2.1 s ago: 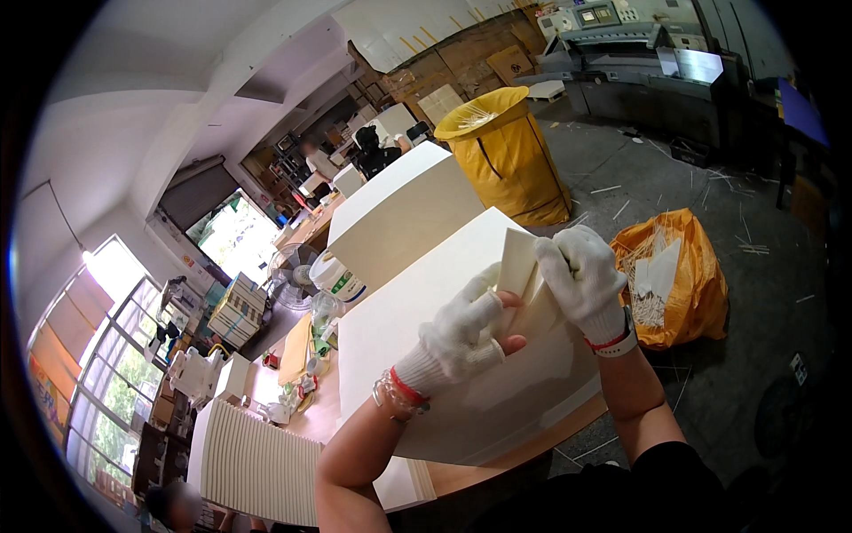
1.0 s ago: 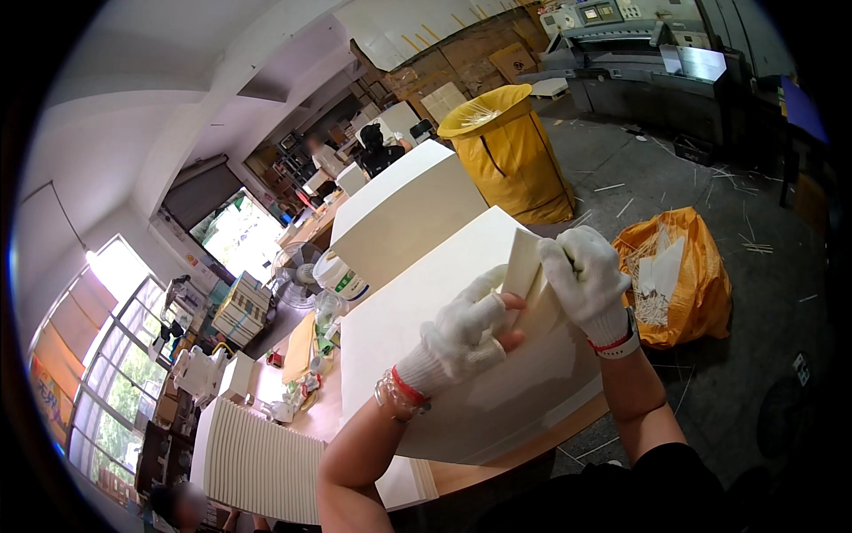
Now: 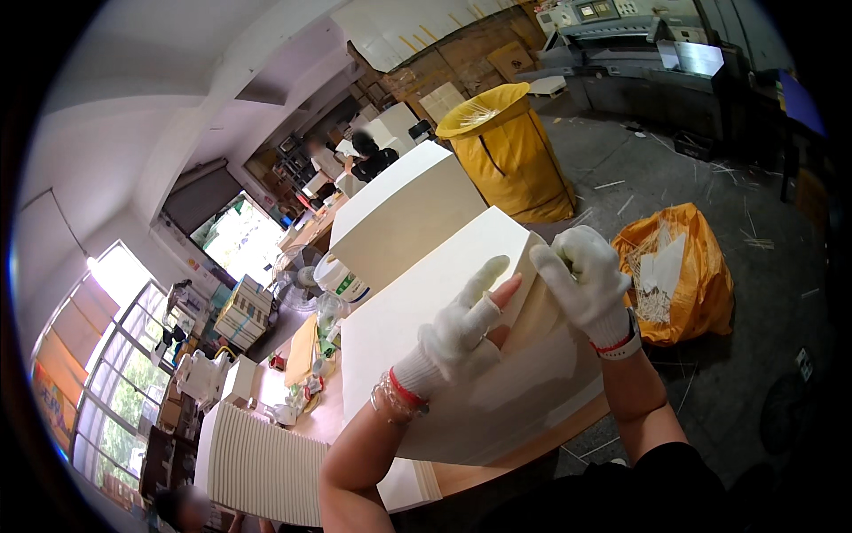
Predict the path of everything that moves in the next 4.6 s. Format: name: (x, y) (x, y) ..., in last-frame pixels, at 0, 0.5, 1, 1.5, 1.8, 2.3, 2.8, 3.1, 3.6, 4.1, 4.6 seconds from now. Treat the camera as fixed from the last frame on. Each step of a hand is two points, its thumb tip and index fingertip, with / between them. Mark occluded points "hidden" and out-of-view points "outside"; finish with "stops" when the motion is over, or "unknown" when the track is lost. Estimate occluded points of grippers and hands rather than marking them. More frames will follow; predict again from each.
batch of white paper sheets: (437, 288) (438, 290) (410, 317) (332, 306) (210, 348) (203, 440) (356, 441) (384, 452) stops
left hand: (499, 339)/(512, 309) (510, 348)/(510, 312) (521, 325)/(515, 272) (392, 272)/(366, 214) (230, 339)/(196, 317) (255, 424)/(226, 425) (395, 460)/(376, 443) (389, 505)/(381, 493) (387, 515)/(383, 504) (383, 514)/(382, 506) (383, 511)/(373, 505)
right hand: (545, 256)/(546, 253) (549, 264)/(547, 244) (533, 337)/(525, 319) (415, 435)/(410, 415) (393, 446)/(377, 428) (361, 470)/(343, 436) (433, 453)/(432, 439) (447, 479)/(448, 456) (456, 494)/(446, 478) (452, 495)/(443, 479) (466, 498)/(465, 488)

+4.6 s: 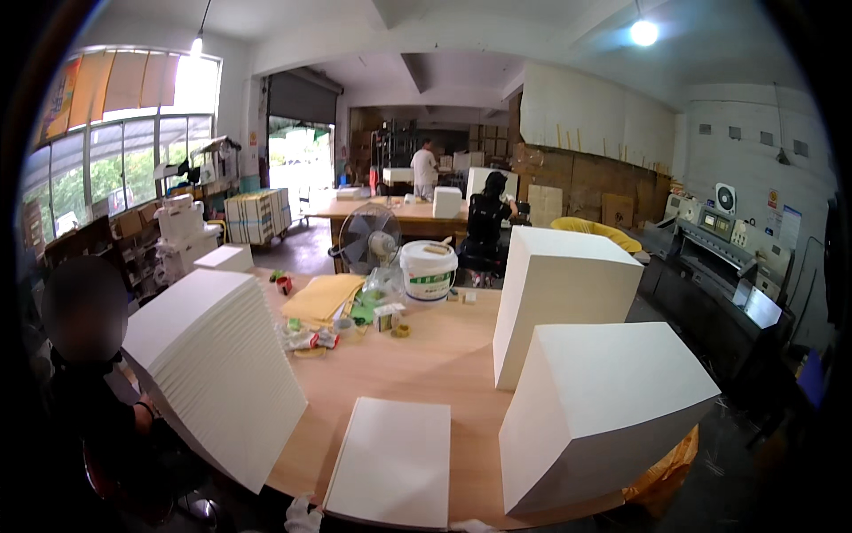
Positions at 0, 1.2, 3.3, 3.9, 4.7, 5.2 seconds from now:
batch of white paper sheets: (394, 460) (619, 477) stops
batch of white paper sheets: hidden (647, 361) (658, 349) stops
left hand: (321, 508)/(311, 494) (642, 422)/(654, 408) (661, 410)/(684, 386) (666, 409)/(690, 378) (665, 408)/(684, 380) (665, 404)/(681, 382)
right hand: outside/(455, 531) (702, 387)/(702, 398) (698, 372)/(711, 357) stops

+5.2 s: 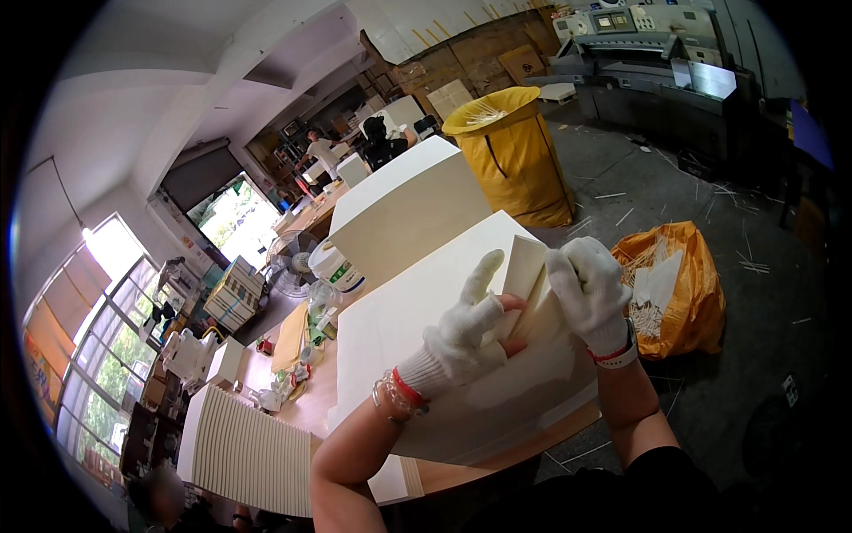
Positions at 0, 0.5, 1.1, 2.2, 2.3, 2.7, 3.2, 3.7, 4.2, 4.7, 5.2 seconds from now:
batch of white paper sheets: (434, 293) (435, 293) (434, 293) (413, 320) (424, 321) (362, 293) (249, 335) (216, 409) (360, 440) (379, 444) (380, 445)
left hand: (509, 344)/(518, 309) (514, 346)/(520, 309) (514, 347)/(515, 317) (522, 332)/(516, 294) (529, 330)/(520, 291) (383, 264)/(364, 214) (219, 353)/(203, 345) (275, 431)/(247, 425) (358, 463)/(341, 450) (362, 507)/(359, 498) (358, 509)/(357, 503)
right hand: (551, 277)/(549, 255) (551, 276)/(553, 257) (552, 283)/(552, 254) (529, 331)/(525, 319) (534, 327)/(531, 314) (417, 424)/(412, 405) (381, 436)/(373, 426) (350, 457)/(339, 423) (412, 462)/(413, 446) (427, 495)/(424, 479) (432, 494)/(429, 481)

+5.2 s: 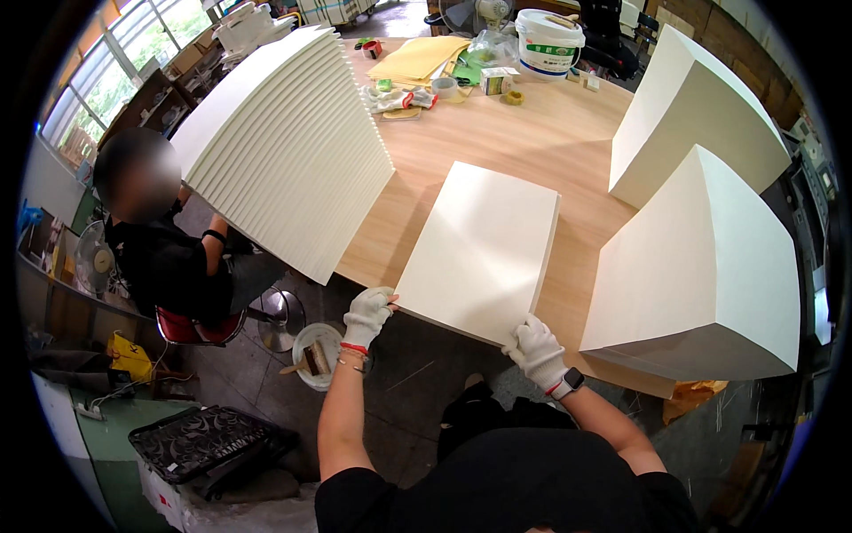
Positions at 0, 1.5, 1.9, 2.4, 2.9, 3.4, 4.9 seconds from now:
batch of white paper sheets: (482, 249) (674, 384) stops
batch of white paper sheets: hidden (778, 266) (791, 269) stops
left hand: (388, 305)/(393, 295) (770, 354)/(776, 343) (766, 328)/(769, 323) (763, 342)/(776, 321) (757, 342)/(776, 329) (756, 344)/(778, 331) (763, 336)/(786, 326)
right hand: (506, 350)/(518, 334) (790, 344)/(783, 354) (799, 326)/(807, 321) stops

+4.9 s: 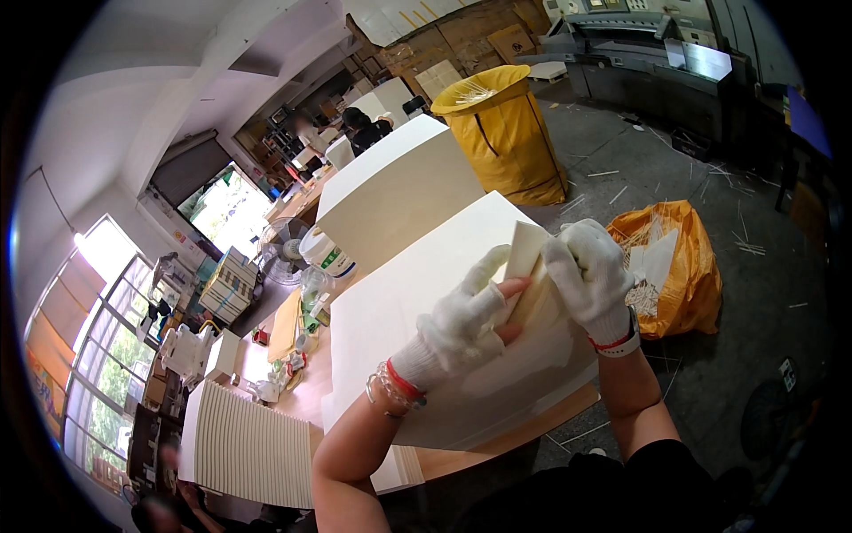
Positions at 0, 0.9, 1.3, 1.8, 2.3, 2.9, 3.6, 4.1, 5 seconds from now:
batch of white paper sheets: (429, 274) (431, 273) (429, 274) (429, 274) (425, 277) (396, 318) (226, 315) (293, 372) (364, 436)
left hand: (510, 332)/(523, 288) (516, 336)/(519, 299) (503, 329)/(526, 298) (508, 337)/(523, 303) (513, 335)/(520, 292) (499, 298)/(500, 261) (178, 342)/(168, 335) (325, 385)/(286, 375) (365, 495)/(361, 485)
right hand: (545, 263)/(545, 240) (548, 261)/(549, 243) (547, 258)/(546, 243) (546, 263)/(547, 240) (556, 260)/(560, 237) (508, 339)/(504, 323) (374, 434)/(361, 419) (404, 434)/(393, 421) (436, 479)/(428, 460)

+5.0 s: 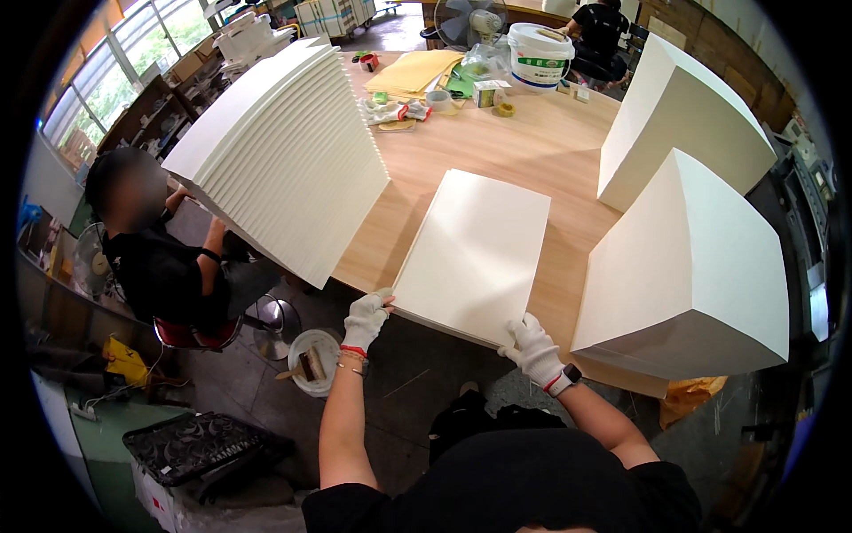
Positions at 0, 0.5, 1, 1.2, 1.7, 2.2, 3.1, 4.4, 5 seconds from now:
batch of white paper sheets: (475, 253) (479, 256) (476, 252) (470, 250) (469, 250) (514, 261) stops
batch of white paper sheets: hidden hidden hidden hidden hidden (732, 256) (732, 256) (751, 239) (748, 238)
left hand: (387, 309)/(391, 293) (390, 306)/(392, 297) (387, 295)/(388, 286) (386, 297)/(386, 289) (376, 291)/(379, 281) (471, 238)/(476, 215) (581, 330)/(594, 327) (748, 334)/(760, 314) (743, 329)/(763, 315)
right hand: (500, 352)/(509, 327) (495, 353)/(503, 333) (493, 329)/(501, 313) (491, 336)/(497, 319) (499, 356)/(504, 335) (665, 383)/(654, 376) (740, 378)/(731, 380) (786, 320)/(794, 311) (789, 319)/(791, 313)

